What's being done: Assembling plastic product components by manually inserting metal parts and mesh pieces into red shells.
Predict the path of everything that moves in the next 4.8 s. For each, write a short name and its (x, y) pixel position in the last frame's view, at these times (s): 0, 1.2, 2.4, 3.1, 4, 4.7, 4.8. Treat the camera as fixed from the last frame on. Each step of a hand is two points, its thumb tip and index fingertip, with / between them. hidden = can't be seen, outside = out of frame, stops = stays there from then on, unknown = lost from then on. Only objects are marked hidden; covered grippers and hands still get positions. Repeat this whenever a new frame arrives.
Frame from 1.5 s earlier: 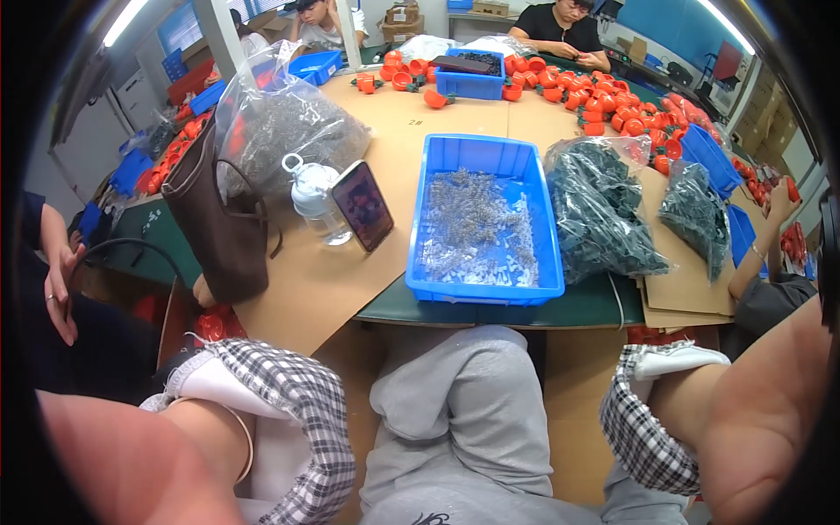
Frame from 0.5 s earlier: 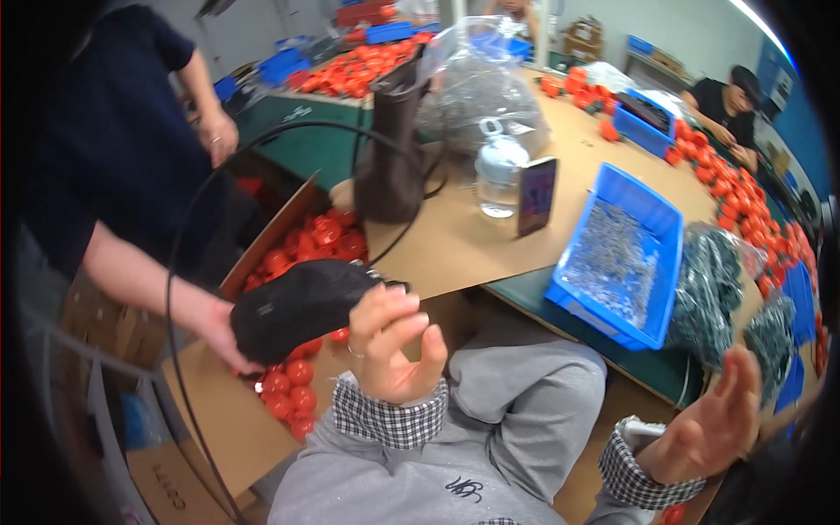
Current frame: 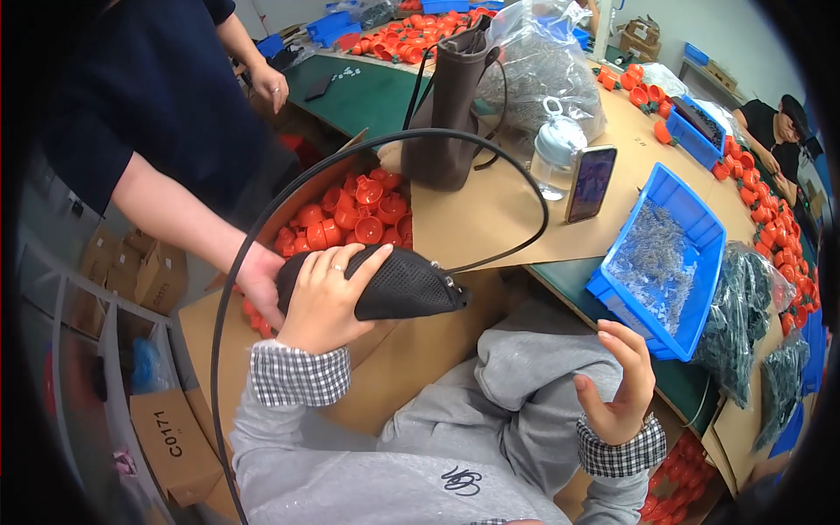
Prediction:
black mesh waist pouch: (378, 282) (366, 310) (368, 320) stops
red plastic cup shell: hidden hidden hidden (297, 268) (285, 281) (360, 382) (339, 375)
left hand: (375, 312)/(387, 245) (364, 338)/(356, 290) (353, 273)/(360, 250) (312, 239)/(314, 224) (270, 271)/(267, 268) (371, 379)/(376, 374) (346, 380)/(352, 381)
right hand: (576, 376)/(598, 332) (397, 316)/(405, 289) (451, 363)/(445, 345) (475, 347)/(467, 332) (519, 364)/(513, 348) (428, 295)/(436, 270) (406, 278)/(417, 256)

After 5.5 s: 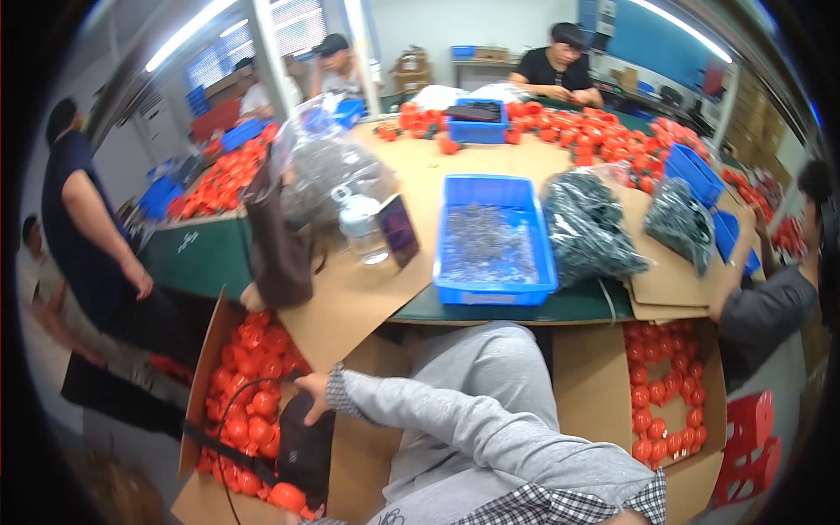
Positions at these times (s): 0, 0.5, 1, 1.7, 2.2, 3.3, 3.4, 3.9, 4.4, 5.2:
black mesh waist pouch: (306, 444) (272, 400) (296, 405) (287, 448) (288, 441) hidden hidden (313, 403) stops
red plastic cup shell: (287, 497) (278, 433) (287, 442) (319, 464) (325, 463) (508, 404) (537, 390) (561, 403) (519, 350) (520, 342)
left hand: (295, 464)/(300, 455) (267, 411)/(260, 403) (292, 416)/(272, 404) (336, 464)/(315, 452) (313, 466)/(307, 464) (497, 399)/(507, 381) (517, 379)/(528, 363) (571, 391)/(575, 385) (519, 337)/(526, 333) (510, 320)/(521, 316)
right hand: (311, 422)/(296, 389) (281, 382)/(258, 358) (285, 401)/(268, 392) (318, 508)/(302, 504) (331, 433)/(298, 414) (511, 424)/(530, 378) (531, 411)/(565, 372) (642, 366)/(642, 363) (520, 262)/(516, 257) (516, 251)/(515, 245)

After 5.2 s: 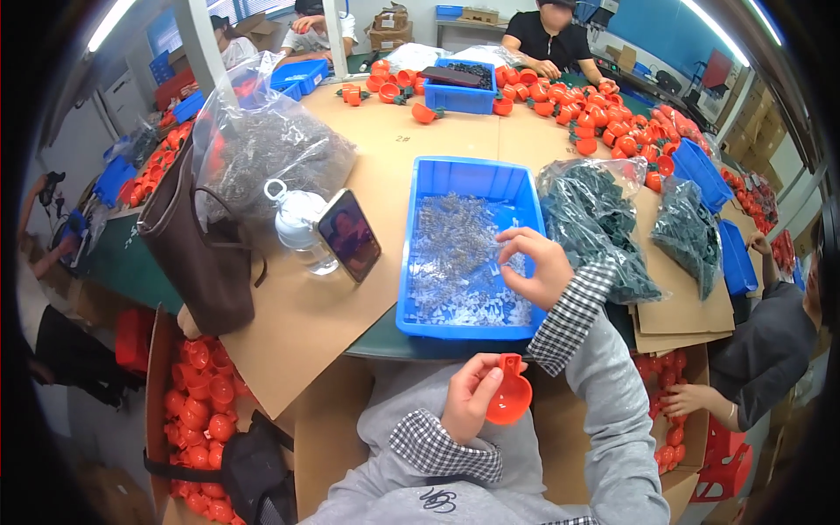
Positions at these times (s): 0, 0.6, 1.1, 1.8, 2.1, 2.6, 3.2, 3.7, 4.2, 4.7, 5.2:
small metal spring: hidden hidden hidden hidden hidden (519, 302) (507, 357) (507, 354) (503, 359) hidden hidden
left hand: (496, 368)/(510, 358) (491, 367)/(498, 353) (493, 368)/(501, 358) (495, 369)/(505, 361) (496, 367)/(506, 360) (491, 363)/(501, 353) (498, 368)/(501, 349) (499, 370)/(500, 349) (493, 371)/(496, 353) (511, 372)/(508, 364) (483, 366)/(496, 347)
right hand: (506, 271)/(506, 263) (515, 364)/(513, 355) (529, 353)/(528, 342) (494, 269)/(488, 266) (494, 269)/(488, 266) (526, 309)/(520, 301) (522, 364)/(512, 356) (519, 362)/(511, 354) (515, 350)/(513, 343) (501, 290)/(503, 284) (529, 314)/(521, 299)

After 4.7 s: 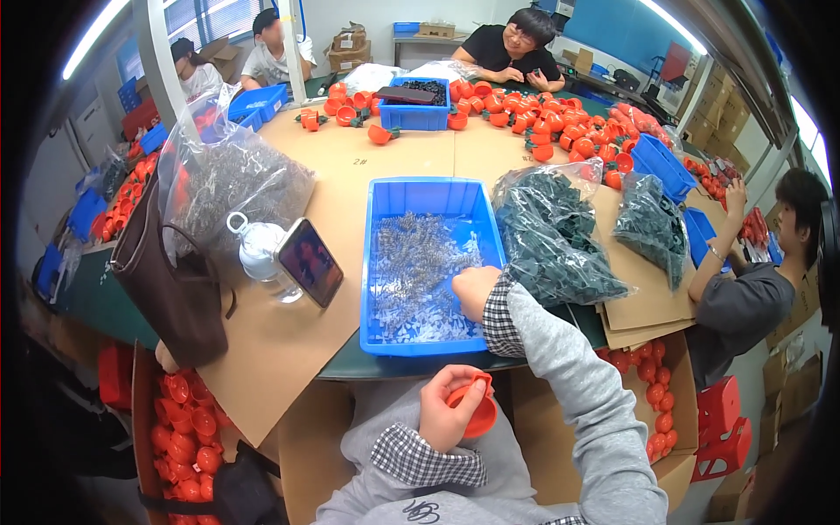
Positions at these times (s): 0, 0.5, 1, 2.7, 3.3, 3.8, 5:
red plastic cup shell: (474, 408) (471, 398) (478, 400) (474, 399) (477, 405) (476, 405) (464, 380)
dark green plastic piece: hidden hidden hidden (546, 346) (509, 373) (504, 378) hidden
left hand: (482, 382)/(479, 375) (454, 379)/(465, 359) (464, 378)/(467, 357) (455, 378)/(480, 363) (462, 375)/(489, 376) (463, 376)/(488, 377) (490, 386)/(457, 370)
right hand: (468, 303)/(469, 297) (493, 325)/(483, 311) (492, 373)/(488, 361) (533, 361)/(529, 336) (512, 387)/(504, 359) (507, 390)/(498, 365) (491, 390)/(482, 375)

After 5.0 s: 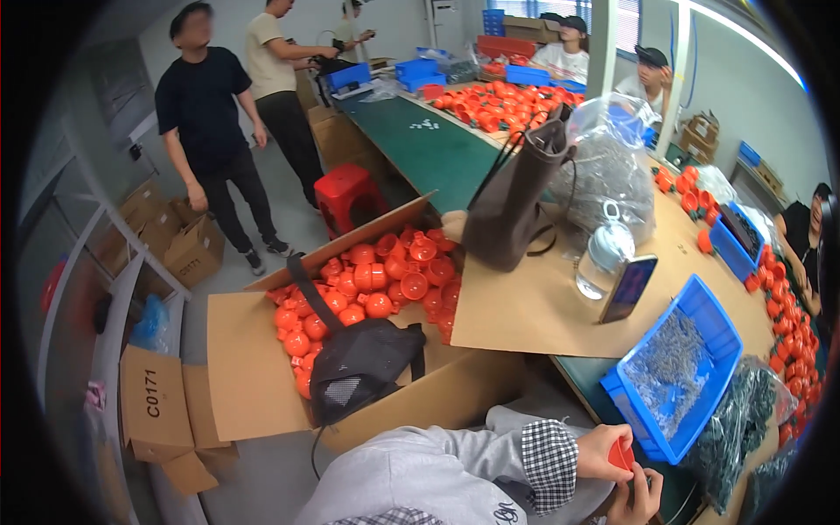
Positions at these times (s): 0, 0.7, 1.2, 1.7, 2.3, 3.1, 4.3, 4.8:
red plastic cup shell: (621, 455) (613, 462) (767, 368) hidden hidden hidden hidden hidden
red plastic cup shell: hidden hidden hidden hidden hidden (375, 284) (595, 465) (595, 466)
left hand: (625, 476)/(621, 446) (614, 487)/(625, 448) (608, 461)/(614, 455) (568, 437)/(574, 436) (405, 291)/(389, 289) (375, 294)/(382, 274) (608, 448)/(614, 443) (610, 452)/(614, 445)
right hand: (626, 478)/(637, 462) (623, 486)/(635, 467) (766, 401)/(776, 389) (673, 404)/(680, 391) (652, 424)/(655, 413) (656, 403)/(653, 398) (628, 457)/(632, 451) (627, 455)/(630, 450)

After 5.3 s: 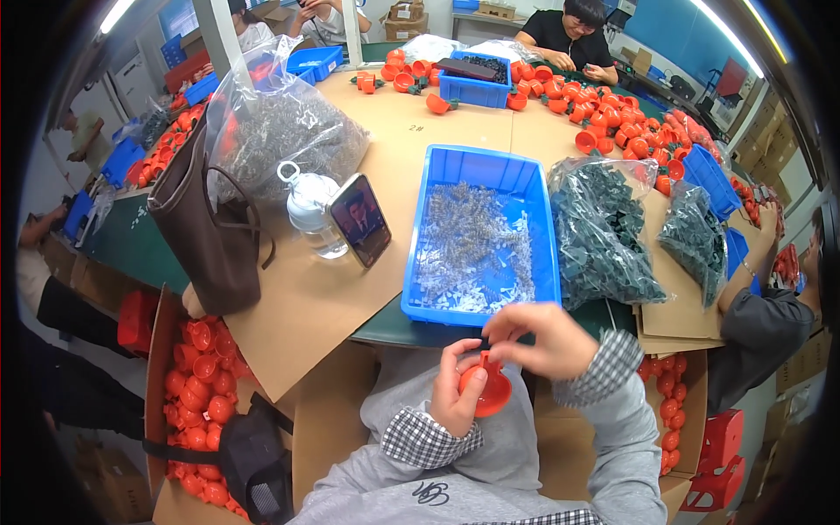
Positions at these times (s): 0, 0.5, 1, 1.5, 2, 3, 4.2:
red plastic cup shell: (486, 390) (491, 394) (491, 386) (492, 388) (506, 385) hidden (510, 368)
dark green plastic piece: hidden hidden hidden hidden hidden (628, 213) (650, 217)
left hand: (483, 369)/(484, 347) (504, 366)/(507, 361) (480, 366)/(495, 342) (486, 360)/(496, 342) (501, 358)/(511, 341) unknown
right hand: (502, 340)/(499, 325) (510, 276)/(509, 269) (535, 330)/(535, 316) (520, 364)/(520, 355) (525, 365)/(525, 353) (625, 221)/(627, 206) (656, 218)/(653, 205)

